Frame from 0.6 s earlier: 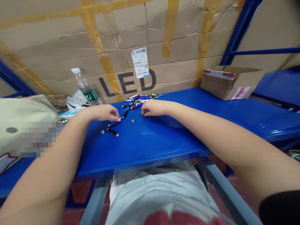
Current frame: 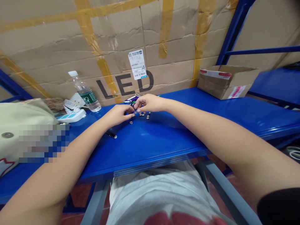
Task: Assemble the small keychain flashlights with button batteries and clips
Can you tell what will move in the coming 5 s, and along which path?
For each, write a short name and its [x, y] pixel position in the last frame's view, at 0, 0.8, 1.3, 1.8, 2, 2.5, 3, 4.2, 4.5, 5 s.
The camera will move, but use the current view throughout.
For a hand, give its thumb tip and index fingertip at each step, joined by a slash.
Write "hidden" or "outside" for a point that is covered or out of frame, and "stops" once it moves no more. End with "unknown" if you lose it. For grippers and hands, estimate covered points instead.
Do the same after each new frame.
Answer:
right hand: [140, 111]/[135, 110] [140, 112]/[136, 110] [150, 111]/[148, 112] [145, 112]/[141, 111] [141, 111]/[137, 109] [138, 108]/[135, 108] [140, 106]/[136, 106] [146, 111]/[143, 113] [140, 109]/[137, 110] [138, 108]/[135, 106]

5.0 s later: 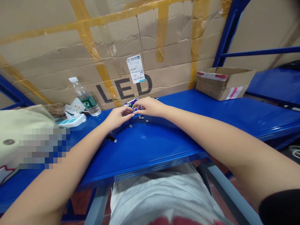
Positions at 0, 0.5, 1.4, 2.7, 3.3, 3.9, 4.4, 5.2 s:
blue mini flashlight body: [132, 113] [130, 113] [131, 111] [134, 110] [133, 110] [135, 115] [133, 116] [143, 110]
left hand: [136, 115]/[134, 113] [132, 115]/[132, 113] [134, 114]/[133, 112] [135, 112]/[136, 112] [134, 111]/[136, 111] [136, 119]/[136, 116] [135, 111]/[131, 122] [132, 108]/[129, 116]
right hand: [137, 112]/[134, 109] [136, 117]/[133, 117] [135, 110]/[132, 110] [137, 111]/[138, 109] [138, 111]/[139, 112] [136, 116]/[141, 118] [136, 117]/[142, 119] [149, 110]/[155, 109]

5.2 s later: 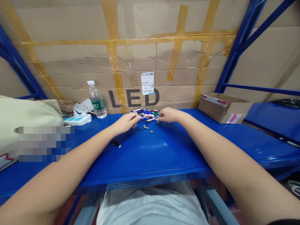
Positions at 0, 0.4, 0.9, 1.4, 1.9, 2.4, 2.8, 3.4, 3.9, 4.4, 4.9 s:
left hand: [141, 116]/[137, 123] [143, 119]/[139, 125] [138, 117]/[138, 117] [136, 114]/[136, 114] [138, 117]/[138, 117] [143, 119]/[143, 125] [141, 117]/[141, 124] [143, 118]/[140, 125] [140, 116]/[137, 123] stops
right hand: [156, 121]/[161, 121] [159, 123]/[156, 121] [162, 120]/[163, 121] [160, 116]/[154, 116] [166, 117]/[166, 119] [143, 122]/[142, 122] [143, 119]/[144, 118] [144, 125]/[142, 126] [145, 118]/[147, 122] [145, 117]/[146, 121] [143, 116]/[145, 121]

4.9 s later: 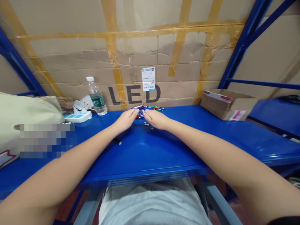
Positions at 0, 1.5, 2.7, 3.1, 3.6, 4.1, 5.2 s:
black mini flashlight body: [117, 141] [117, 141] [117, 141] [117, 141] [117, 140] [129, 131] [137, 123]
left hand: [139, 110]/[136, 118] [140, 109]/[137, 116] [137, 112]/[135, 115] [133, 117]/[134, 114] [111, 138]/[116, 131] [130, 133]/[129, 130] [142, 126]/[141, 122]
right hand: [144, 113]/[145, 118] [145, 111]/[147, 117] [149, 113]/[151, 118] [151, 117]/[152, 120] [148, 128]/[155, 128] [151, 130]/[155, 129] [144, 123]/[142, 121]

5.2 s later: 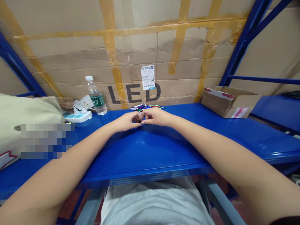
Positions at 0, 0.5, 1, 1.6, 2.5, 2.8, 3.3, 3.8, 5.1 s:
left hand: [142, 125]/[141, 121] [141, 125]/[141, 121] [140, 121]/[140, 119] [139, 121]/[141, 119] [138, 117]/[139, 118] [140, 117]/[141, 118] [144, 118]/[146, 117] [134, 117]/[138, 115] [139, 114]/[142, 116]
right hand: [144, 122]/[143, 120] [146, 121]/[145, 118] [149, 124]/[149, 123] [150, 123]/[148, 123] [148, 123]/[147, 122] [148, 123]/[147, 122] [144, 122]/[143, 122] [146, 113]/[149, 113] [146, 108]/[148, 111]

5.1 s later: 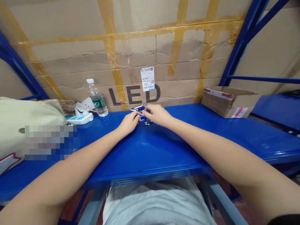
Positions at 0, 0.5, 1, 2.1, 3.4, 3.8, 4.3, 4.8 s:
left hand: [140, 116]/[142, 118] [145, 123]/[146, 121] [147, 122]/[148, 118] [146, 116]/[145, 116] [147, 118]/[147, 115] [146, 119]/[149, 116] [146, 119]/[148, 115] [144, 118]/[145, 116]
right hand: [146, 110]/[148, 112] [146, 110]/[149, 114] [149, 109]/[150, 114] [149, 108]/[147, 115] [147, 106]/[148, 114] [145, 112]/[147, 119] [147, 123]/[151, 124] [149, 120]/[150, 120]

